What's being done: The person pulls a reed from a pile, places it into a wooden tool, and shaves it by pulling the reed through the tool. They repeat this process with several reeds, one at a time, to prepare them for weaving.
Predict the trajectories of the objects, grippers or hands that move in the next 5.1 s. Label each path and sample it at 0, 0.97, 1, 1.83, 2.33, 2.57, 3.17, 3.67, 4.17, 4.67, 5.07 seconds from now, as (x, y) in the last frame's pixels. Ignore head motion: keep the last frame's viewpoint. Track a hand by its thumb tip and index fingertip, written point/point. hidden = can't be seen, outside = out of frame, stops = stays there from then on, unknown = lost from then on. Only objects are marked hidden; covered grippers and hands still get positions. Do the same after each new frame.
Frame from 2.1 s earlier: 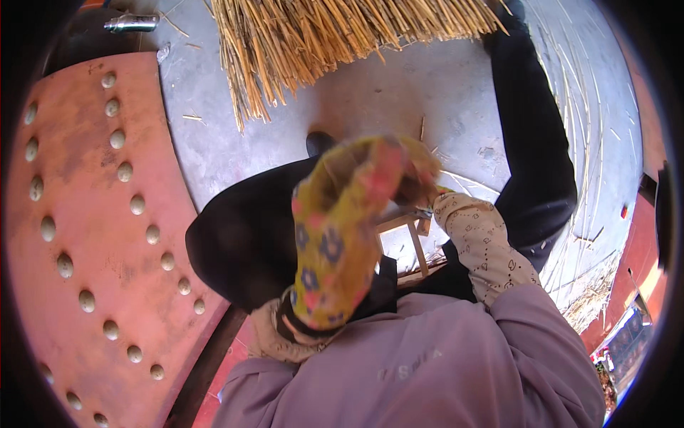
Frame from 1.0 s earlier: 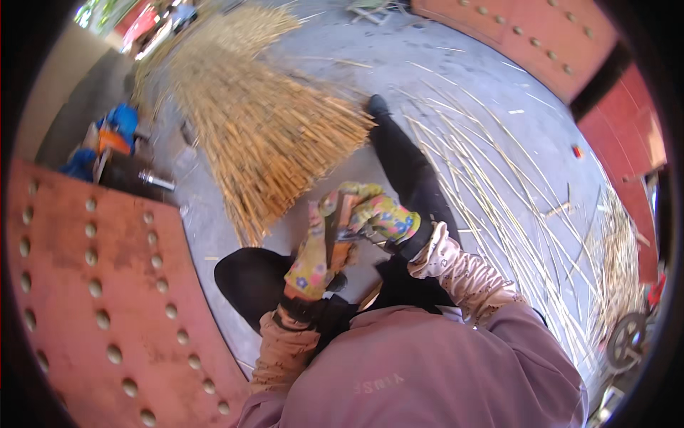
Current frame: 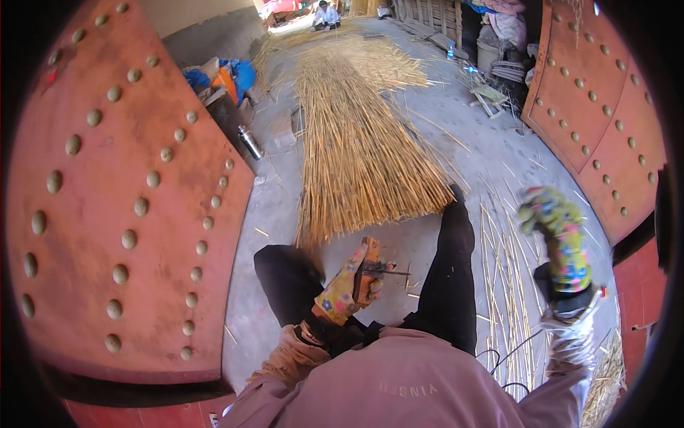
wooden reed shaving tool: (369, 273) (332, 226) (335, 222) (368, 203) (362, 203) (377, 202) (396, 275) (387, 276) (384, 286) (386, 290) (392, 291)
long dry reed: hidden hidden hidden hidden hidden (397, 236) (402, 226) (416, 158) (404, 177) (411, 188) (424, 182)
left hand: (362, 247)/(378, 257) (318, 196)/(339, 211) (324, 192)/(343, 206) (359, 189)/(377, 203) (359, 188)/(369, 195) (381, 205)/(381, 196) (392, 259)/(390, 254) (382, 260)/(401, 264) (375, 262)/(392, 261) (384, 254)/(398, 268) (392, 265)/(402, 276)
right hand: (550, 209)/(530, 199) (510, 110)/(476, 110) (490, 101)/(460, 104) (416, 206)/(427, 202) (396, 228)/(389, 234) (405, 259)/(393, 259) (400, 251)/(393, 252) (422, 170)/(412, 165) (408, 180)/(398, 181) (427, 205)/(403, 197) (431, 161)/(417, 170)

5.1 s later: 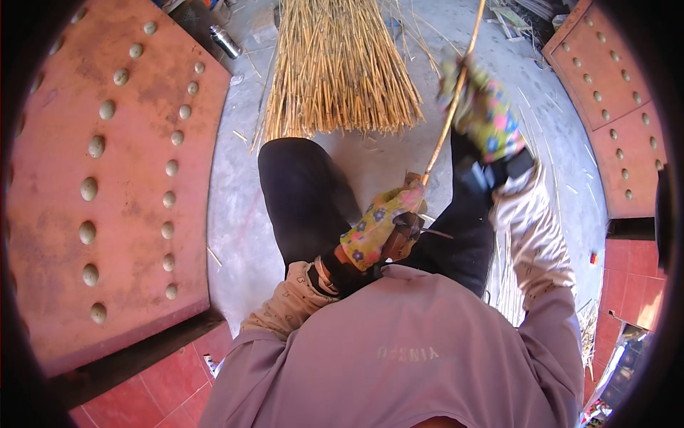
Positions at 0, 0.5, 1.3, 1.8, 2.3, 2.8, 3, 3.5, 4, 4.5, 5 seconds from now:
wooden reed shaving tool: (406, 223) (413, 197) (418, 89) (467, 133) (436, 129) (412, 120) (472, 177) (337, 51) (348, 71) (338, 79) (345, 85)
long dry reed: (460, 86) (434, 103) (376, 43) (410, 45) (383, 69) (407, 118) (477, 198) (444, 159) hidden hidden hidden
left hand: (411, 189)/(419, 203) (414, 160)/(423, 188) (396, 60)/(399, 62) (450, 105)/(459, 113) (420, 106)/(427, 109) (395, 100)/(411, 104) (461, 146)/(468, 152) (305, 35)/(328, 37) (316, 53)/(340, 55) (312, 60)/(345, 73) (316, 64)/(348, 74)
right hand: (472, 63)/(452, 69) (446, 75)/(433, 81) (478, 210)/(472, 214) (480, 159)/(478, 163) (495, 228)/(492, 227) (498, 286)/(495, 281) (484, 208)/(476, 210) (509, 264)/(506, 259) (497, 161)/(497, 154) (401, 100)/(394, 94) (388, 83)/(380, 84)

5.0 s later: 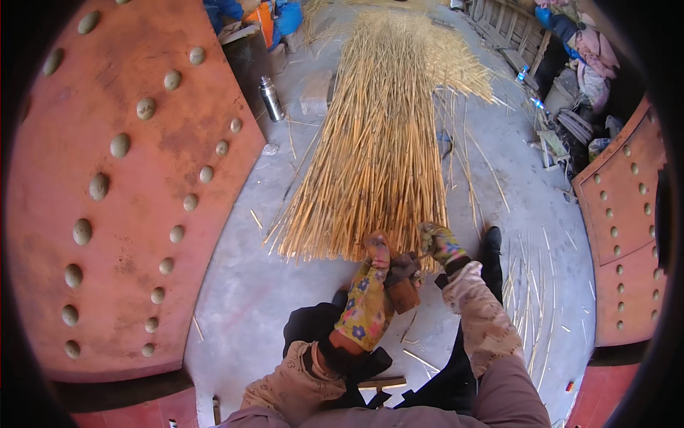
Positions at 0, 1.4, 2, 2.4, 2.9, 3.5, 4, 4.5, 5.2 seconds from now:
wooden reed shaving tool: (400, 280) outside (399, 414) (410, 414) (437, 386) (482, 310) (506, 321) (477, 277) (465, 294)
long dry reed: hidden (517, 318) (525, 304) (502, 304) (494, 281) (484, 193) (487, 213) (457, 225) (453, 250)
left hand: (376, 247)/(404, 258) outside (408, 395)/(422, 399) (426, 386)/(430, 402) (453, 365)/(450, 382) (482, 281)/(486, 288) (510, 304)/(508, 301) (472, 258)/(477, 260) (460, 269)/(467, 274)
right hand: (427, 228)/(418, 226) (517, 329)/(499, 322) (573, 255)/(554, 255) (525, 275)/(509, 285) (509, 265)/(500, 262) (479, 346)/(471, 344) (487, 393)/(487, 389) (476, 408)/(474, 407) outside

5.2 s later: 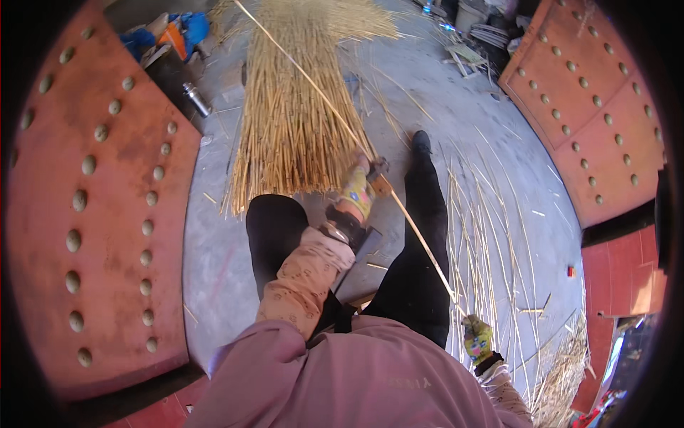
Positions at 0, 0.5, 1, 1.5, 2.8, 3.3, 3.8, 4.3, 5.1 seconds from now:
wooden reed shaving tool: (377, 175) (388, 182) (426, 219) (434, 228) (386, 202) (362, 219) (282, 181) (288, 191) (341, 242)
long dry reed: (366, 152) (377, 160) (413, 175) (418, 173) (401, 164) (395, 172) hidden hidden hidden
left hand: (361, 154)/(372, 158) (376, 166)/(382, 172) (416, 196)/(424, 200) (426, 204)/(430, 207) (372, 178)/(374, 185) (362, 218)/(360, 213) (276, 166)/(284, 167) (274, 173)/(290, 183) (337, 217)/(350, 232)
right hand: (466, 326)/(463, 322) (440, 277)/(436, 283) (440, 271)/(435, 275) (444, 283)/(439, 285) (420, 201)/(419, 191) (407, 147)/(402, 148) (354, 183)/(349, 172) (327, 187)/(327, 181) (363, 288)/(355, 291)

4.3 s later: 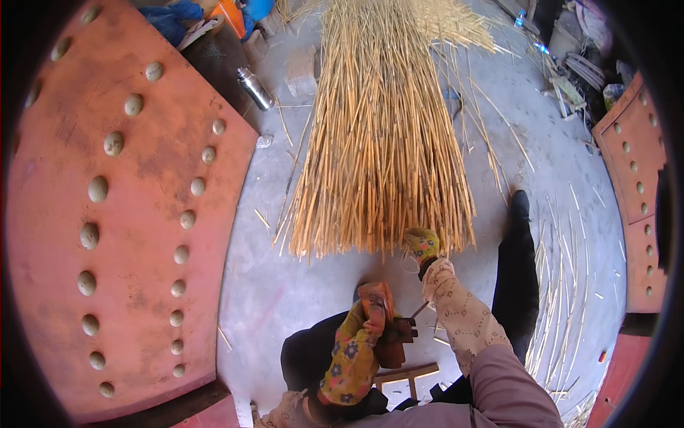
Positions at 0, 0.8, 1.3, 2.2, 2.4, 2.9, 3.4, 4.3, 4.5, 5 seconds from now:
wooden reed shaving tool: (391, 332) (436, 388) (433, 425) outside outside outside (459, 420) (526, 325) (539, 322) (532, 296)
long dry reed: hidden (450, 308) (566, 262) (553, 290) (555, 293) (557, 303) (553, 314) (547, 202) (542, 202) (489, 182)
left hand: (376, 308)/(390, 304) (443, 369)/(449, 378) (445, 415)/(453, 412) (446, 419)/(457, 407) (443, 418)/(452, 406) (442, 416)/(456, 410) (470, 395)/(473, 414) (536, 297)/(532, 297) (541, 283)/(539, 287) (526, 269)/(535, 272)
right hand: (407, 236)/(408, 227) (432, 403)/(422, 399) (552, 282)/(548, 269) (587, 246)/(579, 249) (593, 249)/(586, 252) (603, 259)/(595, 262) (570, 308)/(555, 312) (511, 347)/(501, 345) (514, 340)/(507, 344) (530, 378)/(526, 372)

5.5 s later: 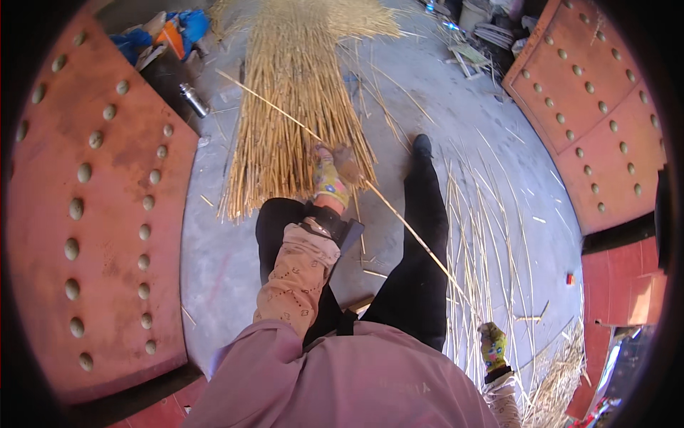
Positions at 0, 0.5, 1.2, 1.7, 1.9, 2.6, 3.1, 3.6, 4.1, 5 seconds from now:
wooden reed shaving tool: (346, 166) (355, 168) (303, 134) (343, 160) (307, 177) (314, 183) (371, 199) (359, 219) (345, 274) (350, 291)
long dry reed: (369, 184) (388, 207) hidden hidden hidden hidden hidden hidden hidden hidden
long dry reed: hidden hidden hidden hidden hidden (361, 177) (388, 233) (435, 135) (391, 134) (419, 142)
left hand: (327, 146)/(344, 149) (340, 149)/(356, 155) (282, 118)/(302, 120) (298, 145)/(319, 157) (288, 161)/(307, 170) (297, 157)/(318, 168) (365, 172)/(383, 181) (351, 187)/(369, 198) (341, 241)/(360, 262) (352, 255)/(365, 281)
right hand: (483, 321)/(480, 325) (454, 318)/(449, 321) (479, 285)/(483, 275) (375, 172)/(373, 169) (344, 181)/(347, 181) (370, 183)/(366, 190) (394, 318)/(383, 313) (450, 180)/(422, 176) (394, 139)/(377, 148) (427, 131)/(413, 135)

